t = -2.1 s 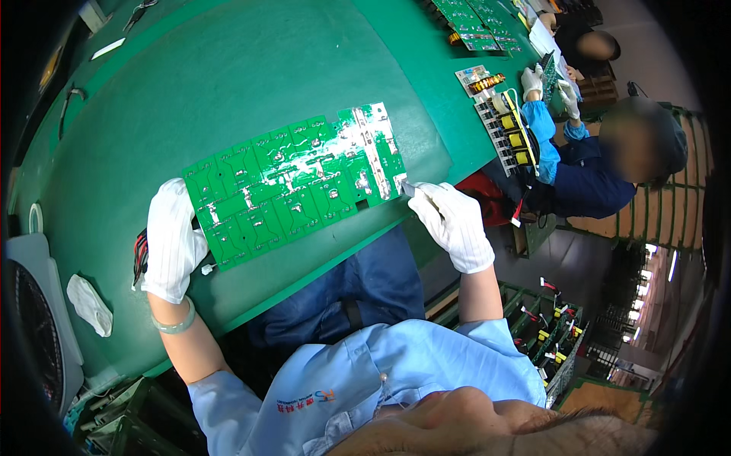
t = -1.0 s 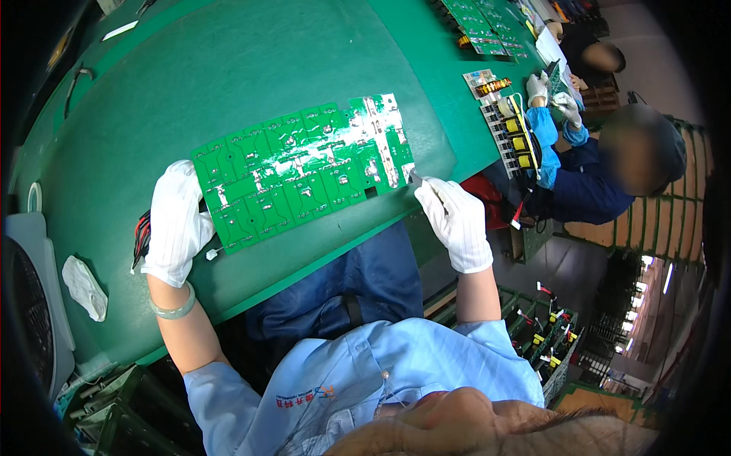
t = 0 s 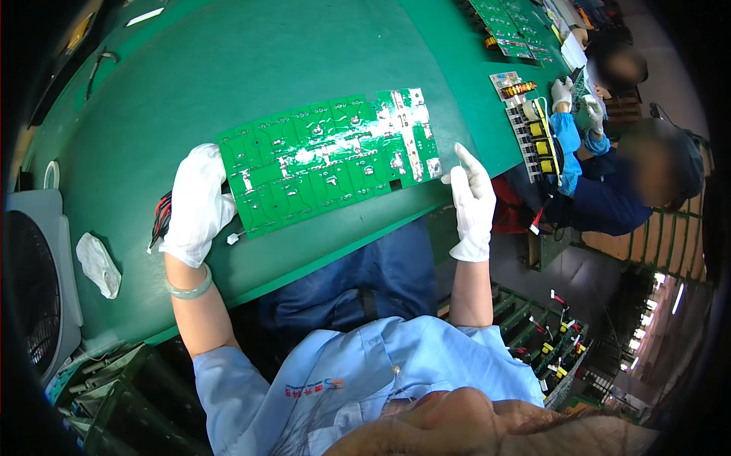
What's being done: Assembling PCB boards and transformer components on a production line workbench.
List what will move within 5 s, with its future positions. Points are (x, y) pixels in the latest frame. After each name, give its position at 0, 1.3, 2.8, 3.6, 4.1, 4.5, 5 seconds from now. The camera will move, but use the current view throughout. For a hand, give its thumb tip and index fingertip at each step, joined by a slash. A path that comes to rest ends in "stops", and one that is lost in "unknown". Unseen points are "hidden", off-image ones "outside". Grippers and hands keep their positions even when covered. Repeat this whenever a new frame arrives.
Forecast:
small metal blade with taped handle: (447, 179) (471, 157) (459, 167) (437, 84) (450, 90) (454, 93) (457, 107)
left hand: (247, 183)/(246, 159) (205, 176)/(211, 142) (212, 167)/(203, 151) (223, 186)/(216, 171) (218, 180)/(213, 169) (214, 180)/(210, 168) (209, 187)/(203, 170)
right hand: (450, 172)/(459, 148) (443, 164)/(446, 148) (429, 168)/(434, 149) (416, 92)/(415, 99) (426, 98)/(424, 101) (428, 99)/(421, 98) (428, 117)/(424, 108)

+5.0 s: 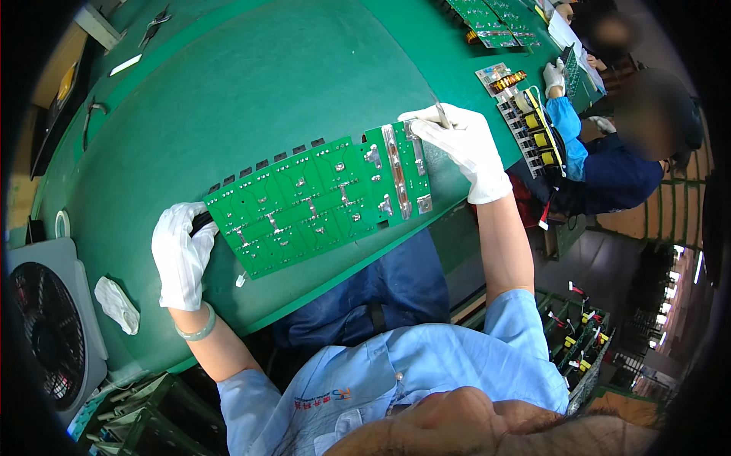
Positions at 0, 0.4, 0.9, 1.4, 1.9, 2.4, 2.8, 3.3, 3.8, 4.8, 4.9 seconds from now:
green circuit board with transformers, coils and wires: (320, 199) (322, 204) (320, 206) (321, 205) (316, 194) (316, 193) (318, 194) (322, 194) (324, 194) (316, 167) (303, 158)
small metal blade with taped handle: (442, 114) (449, 129) (465, 145) (467, 151) (458, 130) (459, 130) (464, 129) (472, 132) (482, 130) (497, 126) (484, 123)
left hand: (210, 225)/(201, 211) (206, 230)/(199, 211) (192, 220)/(189, 200) (190, 217)/(188, 195) (191, 211)/(186, 192) (194, 209)/(187, 193) (194, 210)/(187, 191) (201, 204)/(194, 188) (199, 201)/(196, 184) (190, 196)/(183, 183) (185, 196)/(174, 183)
right hand: (413, 129)/(408, 120) (417, 139)/(415, 135) (429, 151)/(429, 146) (431, 154)/(433, 152) (426, 139)/(424, 136) (426, 138)/(422, 133) (428, 138)/(423, 125) (437, 139)/(431, 125) (450, 137)/(444, 123) (461, 123)/(457, 113) (453, 120)/(449, 110)

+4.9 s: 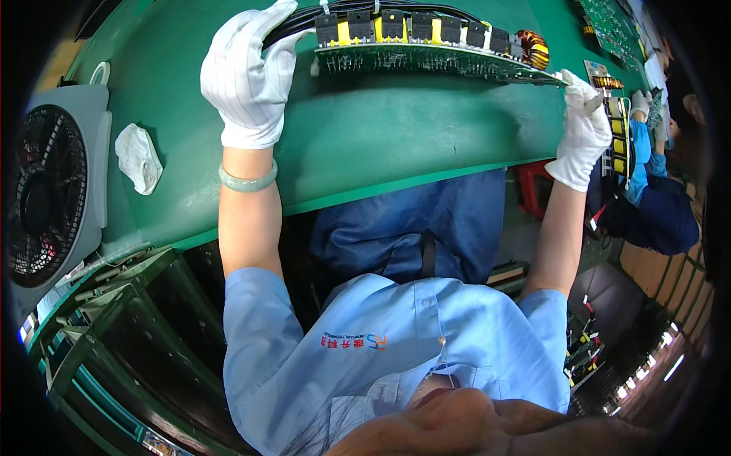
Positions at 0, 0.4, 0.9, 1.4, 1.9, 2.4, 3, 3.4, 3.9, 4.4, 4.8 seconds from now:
green circuit board with transformers, coils and wires: (434, 48) (431, 64) (420, 123) (425, 119) stops
small metal blade with taped handle: (595, 103) (586, 140) hidden hidden hidden hidden (529, 148) (578, 168) (581, 191) (585, 200) (579, 202)
left hand: (295, 30)/(294, 8) (294, 50)/(294, 10) (311, 159)/(319, 125) (280, 75)/(283, 73) (275, 74)/(278, 61) (289, 70)/(291, 59) (319, 70)/(320, 58) (322, 73)/(342, 39) (337, 78)/(356, 64) (304, 58)/(316, 40) (279, 61)/(281, 44)
right hand: (571, 86)/(568, 77) (561, 116)/(565, 110) (510, 174)/(513, 164) (509, 190)/(522, 179) (512, 188)/(521, 180) (522, 156)/(534, 140) (503, 134)/(508, 106) (558, 144)/(561, 129) (570, 169)/(568, 156) (584, 182)/(577, 168) (573, 179)/(566, 169)

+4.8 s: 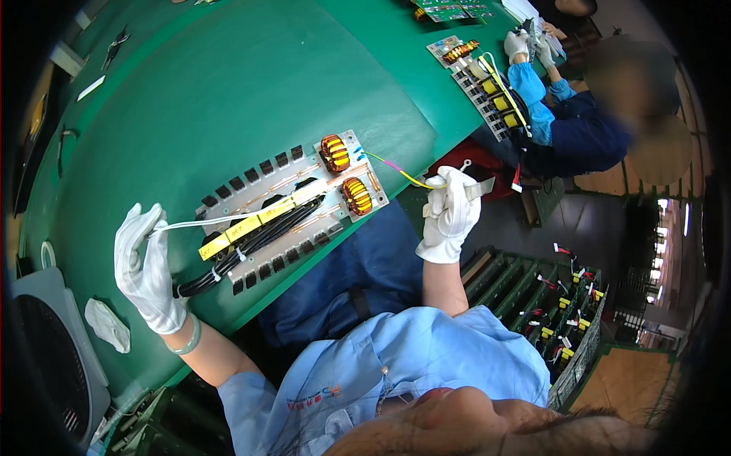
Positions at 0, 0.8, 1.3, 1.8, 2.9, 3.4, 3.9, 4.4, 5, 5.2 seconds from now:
small metal blade with taped handle: (474, 190) (381, 252) (370, 254) (370, 253) (378, 236) (405, 220) (433, 170) (310, 173) (213, 184) (210, 177)
left hand: (161, 226)/(155, 214) (167, 222)/(160, 209) (171, 232)/(162, 214) (185, 316)/(175, 292) (219, 281)/(206, 269) (208, 270)/(202, 254) (205, 223)/(204, 209) (215, 262)/(207, 254) (253, 267)/(220, 257) (250, 259)/(210, 238)
right hand: (457, 175)/(446, 169) (373, 238)/(364, 209) (371, 246)/(356, 213) (364, 237)/(350, 218) (357, 222)/(350, 209) (385, 202)/(387, 165) (386, 160)/(369, 131) (281, 158)/(262, 143) (220, 198)/(229, 178) (215, 194)/(233, 174)

